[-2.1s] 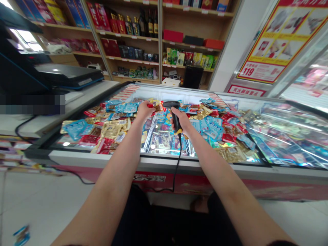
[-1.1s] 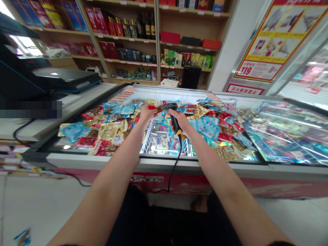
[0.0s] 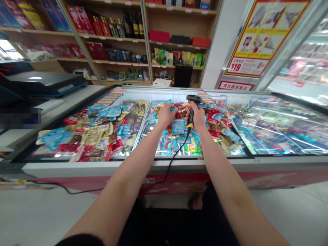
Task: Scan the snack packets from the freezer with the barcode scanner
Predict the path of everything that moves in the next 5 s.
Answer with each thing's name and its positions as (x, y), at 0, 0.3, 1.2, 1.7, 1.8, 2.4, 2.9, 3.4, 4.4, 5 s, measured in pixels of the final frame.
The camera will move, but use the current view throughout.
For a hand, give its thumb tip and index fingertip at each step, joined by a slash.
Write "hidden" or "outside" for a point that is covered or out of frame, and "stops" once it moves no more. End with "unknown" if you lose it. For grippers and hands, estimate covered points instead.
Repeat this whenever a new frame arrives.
black and yellow barcode scanner: (193, 109) (177, 110) (154, 117) stops
blue snack packet: hidden hidden (120, 110) (132, 106) (131, 105) (131, 105) (132, 105) stops
left hand: (175, 111)/(175, 109) (152, 110)/(153, 108) (132, 111)/(122, 110) (141, 109)/(136, 107) (139, 110)/(135, 107) stops
right hand: (190, 98)/(191, 107) (172, 99)/(175, 107) (145, 110)/(151, 116) (146, 111)/(150, 116) stops

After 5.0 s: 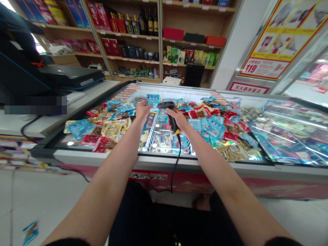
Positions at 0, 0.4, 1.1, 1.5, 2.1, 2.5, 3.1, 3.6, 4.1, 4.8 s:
black and yellow barcode scanner: (170, 115) (170, 115) (190, 110) (208, 107) (199, 110) (179, 112) (172, 115) (174, 115) stops
blue snack packet: (153, 100) (153, 100) (175, 103) (199, 107) (192, 107) hidden hidden hidden hidden hidden
heap of mixed snack packets: (114, 119) (114, 119) (114, 119) (114, 119) (114, 119) (114, 119) (122, 120) (138, 121) (148, 125) (145, 124)
left hand: (153, 106)/(151, 103) (153, 106)/(151, 103) (175, 105)/(170, 103) (191, 105)/(188, 100) (174, 106)/(173, 103) (148, 101)/(143, 99) (134, 100)/(126, 103) (152, 110)/(146, 111) (162, 124)/(160, 119) (158, 118)/(155, 107)
right hand: (164, 107)/(167, 115) (164, 108)/(167, 116) (185, 98)/(187, 108) (205, 97)/(205, 106) (196, 101)/(197, 109) (172, 104)/(177, 110) (164, 110)/(170, 114) (167, 110)/(172, 114) (168, 108)/(173, 114) (170, 109)/(174, 114)

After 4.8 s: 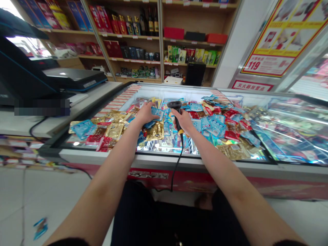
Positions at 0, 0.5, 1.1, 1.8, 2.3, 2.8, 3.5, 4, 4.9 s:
black and yellow barcode scanner: (176, 115) (180, 112) (180, 111) (180, 111) (181, 112) (213, 107) (209, 112) (173, 113) (174, 113)
blue snack packet: (156, 111) (165, 104) (165, 103) (165, 104) (167, 104) (197, 104) (198, 107) hidden hidden
left hand: (158, 117)/(155, 107) (162, 105)/(159, 103) (163, 105)/(158, 105) (162, 106)/(158, 105) (165, 105)/(160, 103) (191, 105)/(187, 99) (189, 111)/(191, 106) (153, 118)/(145, 110) unknown
right hand: (170, 109)/(174, 113) (176, 101)/(177, 109) (177, 100)/(176, 110) (178, 99)/(176, 110) (179, 99)/(177, 111) (215, 95)/(210, 105) (205, 102)/(206, 109) (165, 106)/(171, 112) (167, 106)/(172, 112)

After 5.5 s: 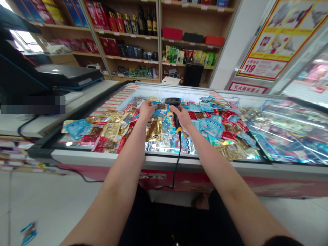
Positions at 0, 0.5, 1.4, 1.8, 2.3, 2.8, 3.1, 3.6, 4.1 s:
black and yellow barcode scanner: (175, 111) (176, 112) (176, 113) (176, 113) (176, 112) (181, 112) (201, 110) (224, 112) (216, 113)
blue snack packet with clear window: (159, 105) (157, 104) (156, 104) (156, 103) (156, 104) (162, 103) (184, 104) (212, 109) hidden
left hand: (155, 106)/(155, 107) (152, 104)/(153, 106) (152, 104)/(154, 105) (152, 104)/(154, 105) (152, 104)/(153, 105) (156, 103)/(156, 105) (178, 103)/(175, 103) (204, 109)/(203, 105) (187, 112)/(184, 107)
right hand: (169, 104)/(173, 111) (171, 103)/(174, 111) (170, 102)/(173, 112) (170, 102)/(172, 112) (170, 101)/(172, 112) (176, 101)/(177, 111) (200, 100)/(199, 109) (222, 107)/(220, 114) (214, 106)/(214, 113)

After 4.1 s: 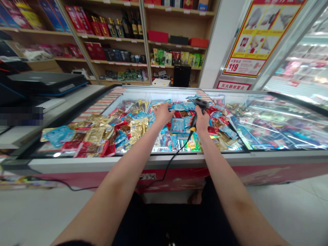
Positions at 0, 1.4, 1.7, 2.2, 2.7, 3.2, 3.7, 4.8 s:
black and yellow barcode scanner: (198, 111) (163, 110) (162, 111) (163, 111) (162, 112) (161, 112) (168, 109) (199, 106)
gold snack packet: (138, 128) (146, 110) (146, 105) (142, 105) (141, 104) (141, 104) (153, 105) (191, 107)
left hand: (173, 111)/(170, 107) (149, 111)/(143, 108) (147, 109)/(145, 108) (145, 105)/(140, 105) (144, 107)/(139, 104) (143, 107)/(139, 104) (153, 106)/(149, 102) (173, 106)/(174, 102)
right hand: (195, 104)/(196, 110) (156, 102)/(160, 110) (155, 104)/(160, 111) (156, 103)/(161, 110) (155, 104)/(159, 111) (155, 104)/(159, 112) (163, 101)/(167, 108) (196, 98)/(197, 105)

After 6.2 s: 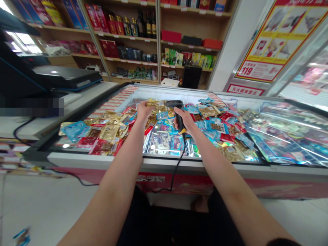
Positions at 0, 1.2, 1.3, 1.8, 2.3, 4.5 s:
gold snack packet: (155, 105) (155, 105) (156, 105) (155, 104) (161, 104) (208, 107)
blue snack packet: (162, 116) (162, 116) (162, 116) (162, 116) (162, 116) (158, 110)

